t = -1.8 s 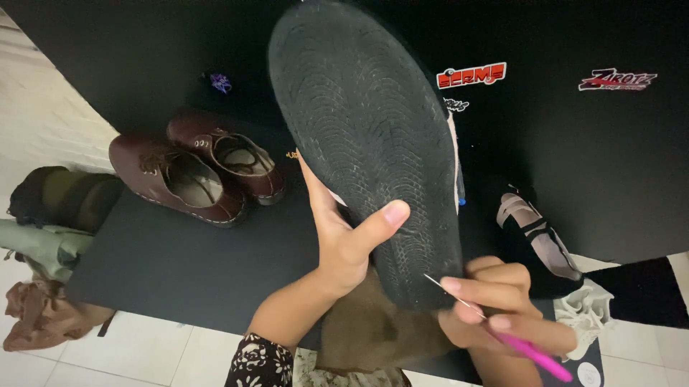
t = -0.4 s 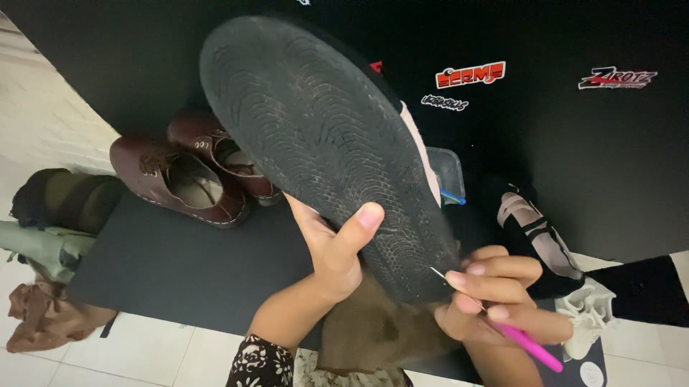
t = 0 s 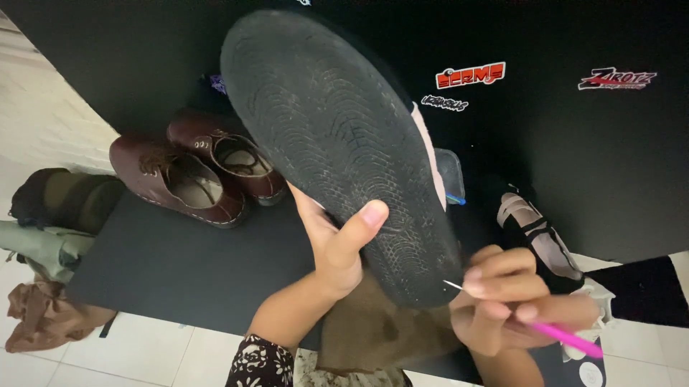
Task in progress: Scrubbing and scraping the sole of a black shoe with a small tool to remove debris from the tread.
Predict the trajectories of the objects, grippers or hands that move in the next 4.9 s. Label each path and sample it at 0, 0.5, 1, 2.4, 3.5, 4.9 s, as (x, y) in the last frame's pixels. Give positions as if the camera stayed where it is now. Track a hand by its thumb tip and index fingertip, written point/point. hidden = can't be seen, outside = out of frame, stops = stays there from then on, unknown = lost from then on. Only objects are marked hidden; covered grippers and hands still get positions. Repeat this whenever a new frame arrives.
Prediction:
black shoe with treaded sole: (344, 151) (318, 147) (324, 149) (387, 140) (424, 153) (430, 153)
pink-handled metal pick: (525, 321) (501, 335) (495, 331) (486, 306) (486, 271) (485, 271)
left hand: (375, 205)/(319, 145) (355, 204)/(299, 147) (364, 205)/(303, 148) (402, 196)/(337, 107) (428, 208)/(374, 107) (433, 203)/(380, 105)
right hand: (496, 298)/(530, 309) (460, 307)/(504, 318) (454, 298)/(499, 315) (440, 284)/(475, 296) (436, 267)/(468, 270) (435, 267)/(460, 270)

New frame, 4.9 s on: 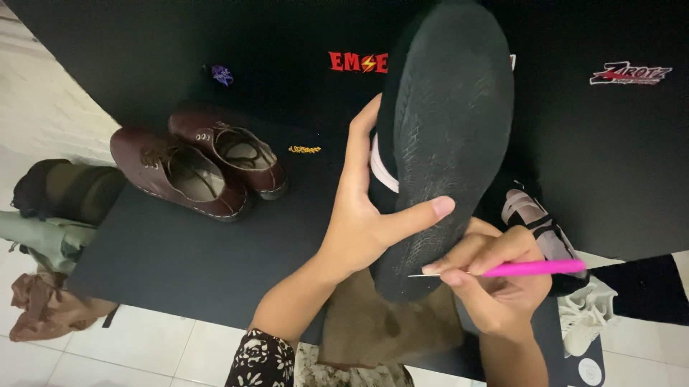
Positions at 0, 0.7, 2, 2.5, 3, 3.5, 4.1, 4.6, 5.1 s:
black shoe with treaded sole: (444, 148) (399, 136) (374, 133) (378, 132) (382, 134) (377, 134) (377, 132) (380, 132) (382, 136)
pink-handled metal pick: (497, 271) (475, 338) (450, 342) (443, 335) (450, 341) (447, 336) (448, 337) (448, 333) (445, 329)
left hand: (446, 200)/(392, 98) (416, 185)/(342, 104) (406, 195)/(322, 121) (407, 196)/(325, 119) (409, 195)/(328, 117) (407, 189)/(331, 118) (405, 186)/(326, 115) (408, 187)/(324, 114) (404, 180)/(332, 113)
right hand: (445, 265)/(471, 270) (441, 303)/(474, 320) (425, 319)/(448, 328) (418, 314)/(445, 324) (421, 316)/(455, 327) (414, 309)/(450, 323) (423, 304)/(449, 324) (420, 303)/(447, 320) (417, 298)/(444, 316)

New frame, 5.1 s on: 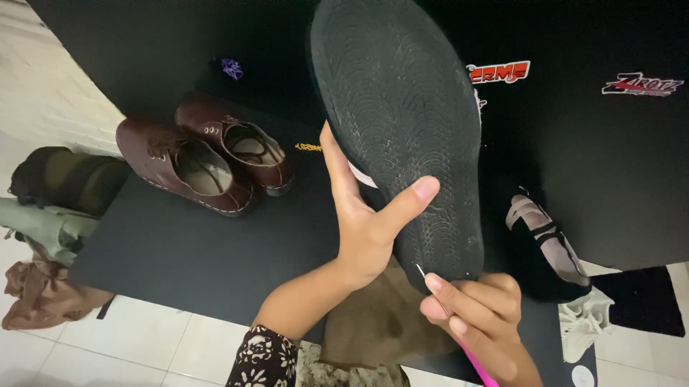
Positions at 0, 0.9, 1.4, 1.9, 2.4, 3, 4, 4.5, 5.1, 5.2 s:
black shoe with treaded sole: (406, 134) (412, 132) (397, 130) (396, 130) (395, 133) (397, 132) (390, 134) stops
pink-handled metal pick: (459, 331) (464, 328) (472, 338) (465, 333) (472, 339) (466, 334) (471, 341) (459, 344) (471, 346) (471, 347)
left hand: (428, 180)/(355, 110) (435, 179)/(362, 109) (416, 172)/(348, 105) (419, 181)/(332, 110) (417, 176)/(344, 107) (420, 179)/(348, 111) (414, 182)/(343, 111) (413, 185)/(336, 116) (416, 183)/(345, 115) (416, 182)/(344, 114)
right hand: (428, 299)/(460, 318) (440, 293)/(465, 308) (445, 306)/(469, 322) (436, 304)/(465, 319) (440, 308)/(477, 327) (435, 307)/(469, 323) (440, 315)/(480, 332) (428, 319)/(456, 330) (453, 318)/(474, 335) (447, 318)/(475, 341)

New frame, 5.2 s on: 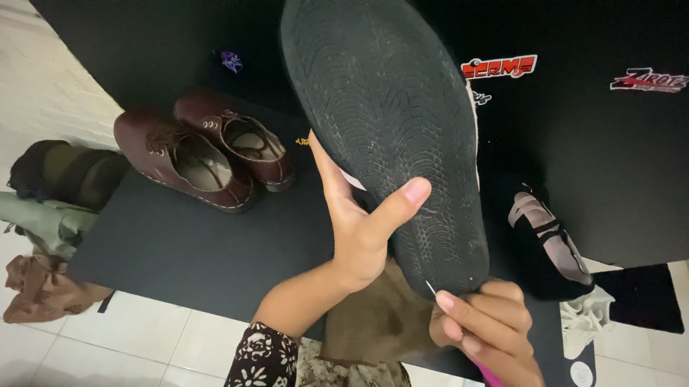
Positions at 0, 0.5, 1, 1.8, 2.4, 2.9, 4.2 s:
black shoe with treaded sole: (394, 131) (391, 132) (394, 133) (393, 132) (383, 130) (381, 131) (367, 134)
pink-handled metal pick: (472, 347) (468, 347) (462, 349) (463, 344) (480, 349) (468, 345) (453, 346)
left hand: (418, 180)/(345, 109) (416, 180)/(345, 107) (418, 180)/(349, 110) (420, 182)/(343, 110) (408, 175)/(337, 108) (408, 177)/(332, 107) (394, 174)/(321, 107)
right hand: (448, 317)/(476, 341) (448, 318)/(470, 341) (435, 331)/(454, 331) (433, 317)/(462, 332) (451, 319)/(484, 343) (435, 316)/(472, 340) (433, 328)/(456, 345)

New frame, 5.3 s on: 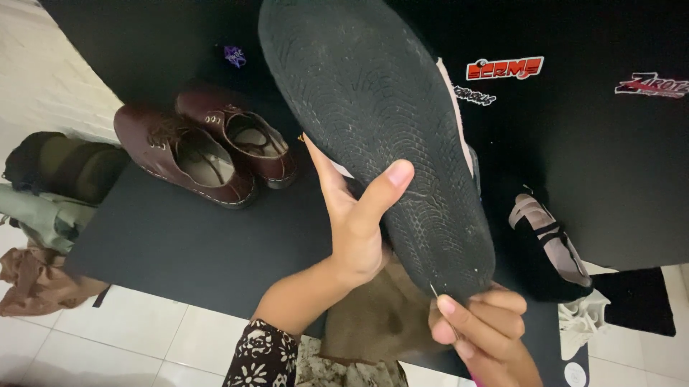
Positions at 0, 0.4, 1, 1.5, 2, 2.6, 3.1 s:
pink-handled metal pick: (461, 348) (459, 347) (475, 353) (468, 350) (480, 348) (478, 344) (470, 344)
left hand: (401, 165)/(337, 104) (399, 166)/(331, 103) (399, 166)/(332, 102) (397, 167)/(327, 99) (415, 166)/(352, 105) (394, 150)/(326, 92) (398, 151)/(336, 91)
right hand: (436, 329)/(460, 335) (438, 325)/(455, 333) (454, 333)/(470, 344) (438, 327)/(454, 334) (449, 318)/(484, 341) (445, 316)/(480, 338) (442, 320)/(472, 335)

